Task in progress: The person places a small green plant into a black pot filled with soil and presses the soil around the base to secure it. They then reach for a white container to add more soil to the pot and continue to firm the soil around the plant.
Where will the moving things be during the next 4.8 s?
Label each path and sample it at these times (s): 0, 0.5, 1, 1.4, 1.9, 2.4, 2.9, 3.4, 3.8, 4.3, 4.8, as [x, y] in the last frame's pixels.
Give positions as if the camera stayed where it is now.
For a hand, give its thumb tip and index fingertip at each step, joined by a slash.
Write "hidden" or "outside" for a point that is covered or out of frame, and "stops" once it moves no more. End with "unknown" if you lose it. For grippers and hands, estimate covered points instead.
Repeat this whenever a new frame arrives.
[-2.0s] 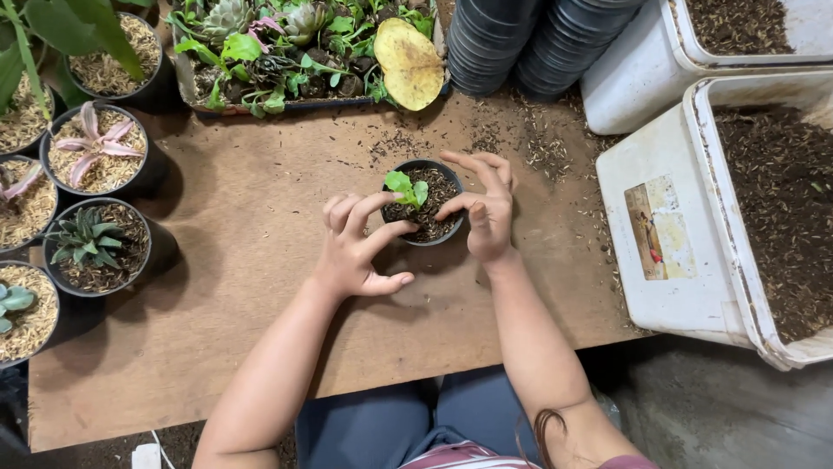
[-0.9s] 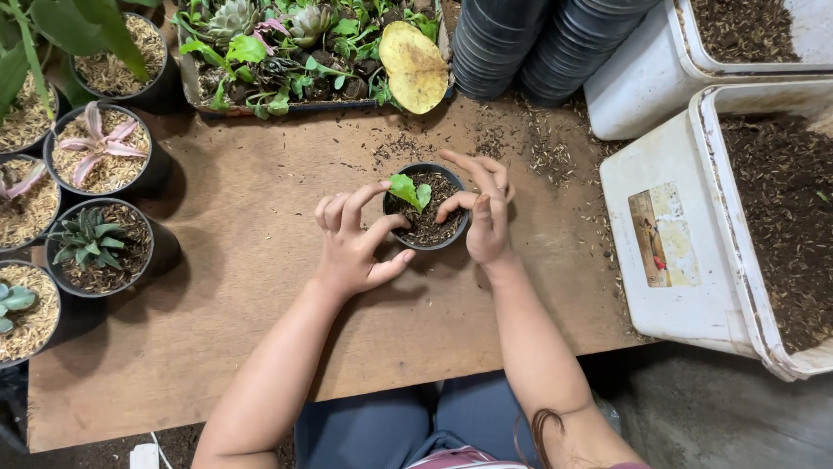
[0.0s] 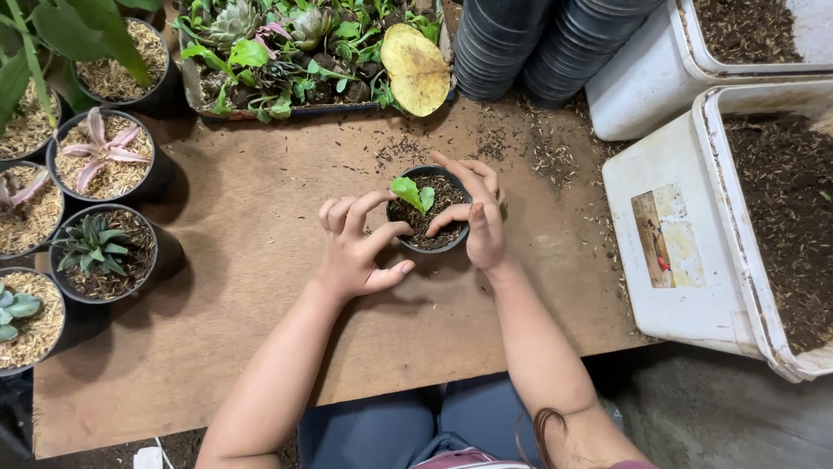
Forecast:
small black pot with green seedling: [428, 210] [429, 210] [429, 209] [428, 209] [429, 209] [429, 208] [433, 207] [434, 211] [434, 211] [488, 207] [449, 217]
left hand: [415, 268]/[406, 232] [418, 275]/[408, 234] [416, 263]/[401, 227] [424, 273]/[414, 229] [421, 267]/[414, 221] [430, 261]/[413, 220] [441, 258]/[415, 219] [419, 264]/[401, 233] [424, 262]/[388, 218] [502, 238]/[465, 161] [487, 268]/[403, 183]
right hand: [484, 204]/[421, 190] [472, 209]/[431, 240] [486, 195]/[439, 216] [483, 195]/[433, 205] [470, 212]/[428, 211] [443, 226]/[429, 219] [438, 213]/[431, 215] [472, 270]/[475, 233] [497, 265]/[503, 263] [510, 269]/[527, 219] [487, 324]/[490, 271]

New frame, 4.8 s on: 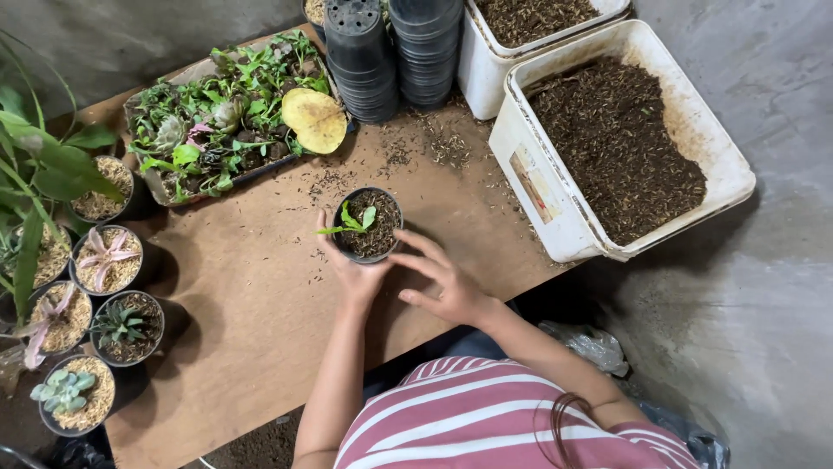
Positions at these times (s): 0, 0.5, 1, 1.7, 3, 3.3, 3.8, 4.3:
small black pot with green seedling: [366, 225] [397, 222] [398, 208] outside outside outside outside outside
left hand: [404, 254]/[317, 213] [422, 245]/[343, 204] [426, 229]/[347, 188] [545, 3]/outside [528, 28]/outside [530, 25]/outside [535, 30]/outside [535, 21]/outside
right hand: [399, 294]/[388, 256] [419, 253]/[420, 212] [432, 102]/[423, 49] [546, 22]/[537, 34] outside outside outside outside

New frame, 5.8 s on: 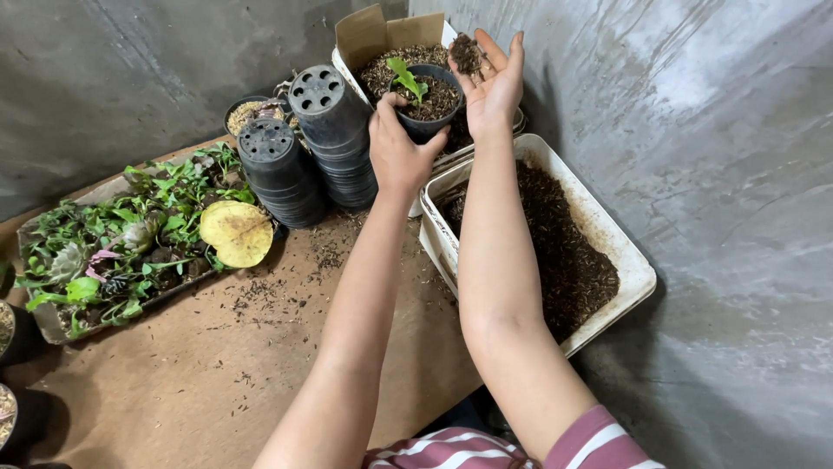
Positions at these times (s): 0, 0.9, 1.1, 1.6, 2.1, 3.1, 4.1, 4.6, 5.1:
small black pot with green seedling: [426, 100] [424, 96] [422, 95] [413, 88] [412, 91] [272, 167] [252, 335] [243, 334] [242, 335]
handful of dark potting soil: hidden hidden hidden hidden hidden [346, 79] [275, 277] [237, 282] [235, 276]
left hand: [443, 131]/[402, 105] [444, 128]/[401, 114] [443, 124]/[400, 114] [430, 120]/[397, 112] [426, 124]/[397, 116] [309, 197]/[249, 203] [259, 366]/[248, 336] [241, 377]/[249, 336] [261, 393]/[260, 345]
right hand: [519, 37]/[474, 32] [486, 69]/[478, 76] [478, 76]/[484, 62] [469, 68]/[489, 84] [447, 84]/[442, 96] [338, 28]/[343, 59] [270, 246]/[283, 271] [219, 254]/[242, 285] [219, 249]/[245, 282]

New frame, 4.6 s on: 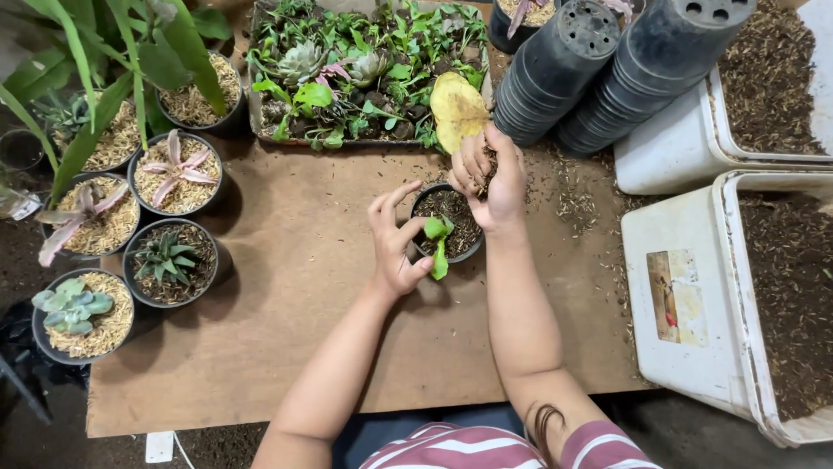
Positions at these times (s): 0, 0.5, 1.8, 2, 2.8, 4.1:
handful of dark potting soil: [485, 169] [497, 164] [480, 170] [482, 171] [476, 170] [466, 172]
left hand: [436, 264]/[440, 226] [445, 289]/[449, 241] [425, 259]/[416, 248] [419, 265]/[423, 239] [420, 261]/[434, 213] [415, 250]/[419, 224]
right hand: [488, 130]/[487, 176] [503, 126]/[502, 176] [497, 122]/[470, 155] [511, 121]/[473, 152] [491, 128]/[462, 155] [488, 137]/[454, 159]

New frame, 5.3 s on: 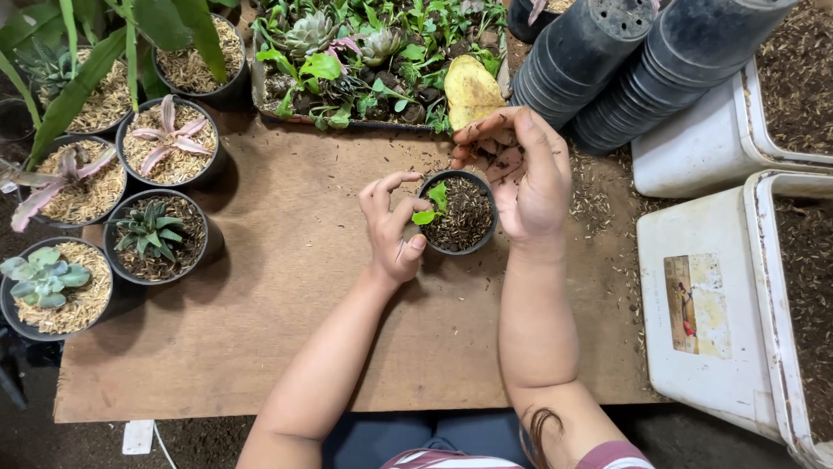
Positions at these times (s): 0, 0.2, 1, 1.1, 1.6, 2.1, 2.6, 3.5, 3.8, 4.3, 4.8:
left hand: [427, 241]/[427, 213] [427, 240]/[429, 211] [415, 237]/[427, 208] [414, 234]/[430, 204] [430, 238]/[434, 207] [431, 242]/[427, 219] [429, 244]/[434, 216] [427, 247]/[430, 221] [431, 254]/[443, 220] [431, 257]/[448, 217] [426, 259]/[448, 210]
right hand: [525, 114]/[483, 128] [537, 116]/[486, 124] [477, 147]/[478, 103] [488, 140]/[480, 108] [517, 219]/[471, 209] [495, 235]/[461, 191] [501, 243]/[457, 216] [505, 231]/[464, 212] [506, 238]/[465, 224] [511, 235]/[462, 219] [519, 231]/[467, 214]

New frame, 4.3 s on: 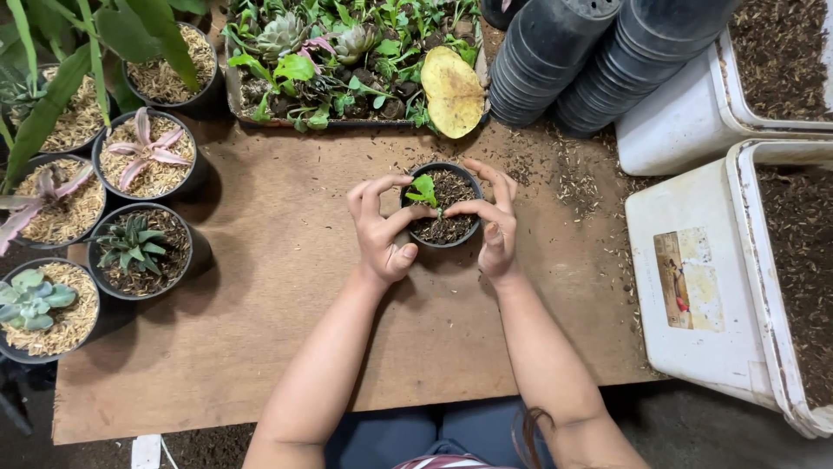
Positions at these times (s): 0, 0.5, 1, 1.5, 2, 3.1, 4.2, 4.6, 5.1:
small black pot with green seedling: [441, 205] [441, 205] [442, 205] [443, 206] [440, 207] [442, 231] stops
left hand: [417, 253]/[432, 211] [411, 255]/[432, 205] [427, 264]/[425, 230] [425, 234]/[426, 189] [429, 235]/[426, 188] [421, 249]/[430, 199] [413, 247]/[427, 198] [404, 240]/[436, 194] [432, 213]/[434, 199]
right hand: [494, 225]/[446, 213] [503, 221]/[451, 207] [502, 215]/[452, 222] [494, 206]/[464, 170] [484, 207]/[464, 178] [465, 250]/[449, 197] [479, 240]/[449, 192] [497, 234]/[446, 195] [493, 247]/[435, 212]

